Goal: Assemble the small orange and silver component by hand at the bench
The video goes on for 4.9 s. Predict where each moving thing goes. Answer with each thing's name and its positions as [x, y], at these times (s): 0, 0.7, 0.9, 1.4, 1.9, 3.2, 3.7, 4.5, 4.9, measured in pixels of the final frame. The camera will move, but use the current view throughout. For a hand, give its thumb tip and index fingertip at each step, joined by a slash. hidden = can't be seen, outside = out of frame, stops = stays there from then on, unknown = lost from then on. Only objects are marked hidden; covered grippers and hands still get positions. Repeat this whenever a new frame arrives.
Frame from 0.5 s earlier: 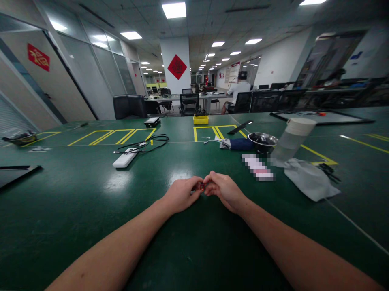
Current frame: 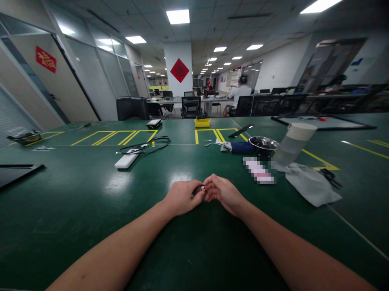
right hand: [211, 175]/[205, 184] [209, 176]/[205, 187] [209, 177]/[205, 187] [204, 190]/[205, 185] stops

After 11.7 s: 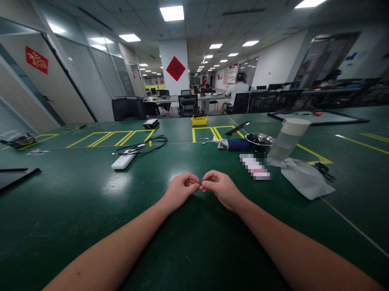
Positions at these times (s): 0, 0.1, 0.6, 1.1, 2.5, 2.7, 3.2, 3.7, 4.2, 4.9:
small orange and silver component: [200, 184] [200, 183] [201, 184] [202, 189] hidden hidden hidden hidden hidden [210, 192]
left hand: [201, 186]/[201, 183] [200, 185]/[201, 182] [200, 184]/[198, 183] [199, 194]/[207, 185] [208, 195]/[208, 175] [212, 185]/[210, 181] [108, 189]/[104, 194] [37, 198]/[29, 210] [178, 180]/[178, 185] [194, 196]/[203, 189]
right hand: [202, 184]/[204, 181] [203, 182]/[204, 179] [203, 183]/[202, 182] [202, 183]/[201, 177] [218, 165]/[212, 170] [217, 166]/[210, 172] [212, 169]/[207, 177] [212, 169]/[207, 178] [211, 170]/[206, 178] [211, 183]/[209, 185]

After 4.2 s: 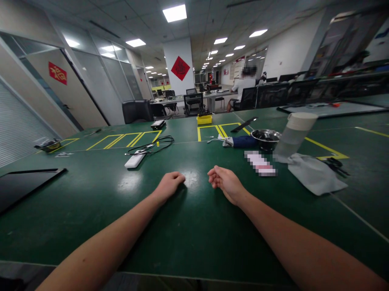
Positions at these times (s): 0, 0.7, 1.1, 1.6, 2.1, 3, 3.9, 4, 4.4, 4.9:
small orange and silver component: hidden [215, 188] [205, 192] [201, 187] [201, 183] stops
left hand: [184, 177]/[184, 182] [199, 192]/[208, 185] [203, 193]/[206, 195] [200, 185]/[205, 185] [201, 183]/[203, 181] [202, 184]/[205, 182] [202, 183]/[204, 182] [201, 180]/[203, 181] [202, 181]/[202, 182] [199, 176]/[202, 180]
right hand: [214, 167]/[210, 175] [215, 180]/[214, 182] [205, 199]/[211, 196] [207, 195]/[202, 190] [207, 181]/[210, 181] [206, 182]/[206, 179] [206, 179]/[204, 178] [208, 177]/[205, 176] [207, 182]/[205, 179] [208, 175]/[205, 178]

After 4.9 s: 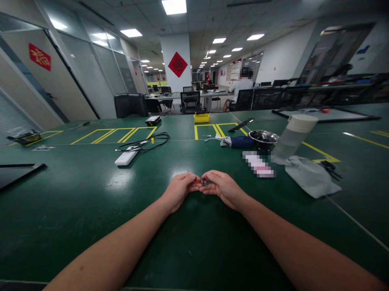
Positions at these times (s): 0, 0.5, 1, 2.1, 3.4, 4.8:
left hand: [197, 176]/[201, 181] [201, 186]/[202, 183] [198, 177]/[202, 181] [199, 180]/[202, 182] [201, 186]/[202, 180] [203, 185]/[202, 181]
right hand: [206, 175]/[203, 178] [203, 184]/[203, 181] [206, 177]/[204, 178] [204, 180]/[203, 180] [204, 187]/[203, 182] [204, 182]/[205, 179]

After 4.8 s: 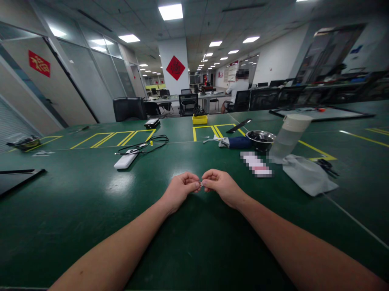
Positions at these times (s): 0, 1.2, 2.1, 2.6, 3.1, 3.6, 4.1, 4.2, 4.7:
left hand: [201, 185]/[200, 182] [201, 186]/[200, 178] [199, 189]/[200, 179] [198, 189]/[200, 178] [198, 190]/[202, 180] [202, 193]/[205, 180] [199, 180]/[206, 185] [201, 185]/[206, 186] [211, 204]/[211, 199]
right hand: [203, 183]/[204, 180] [204, 188]/[200, 175] [204, 190]/[198, 177] [206, 186]/[199, 176] [204, 180]/[201, 180] [204, 180]/[203, 178] [205, 182]/[201, 180] [206, 179]/[202, 179] [209, 174]/[206, 176]

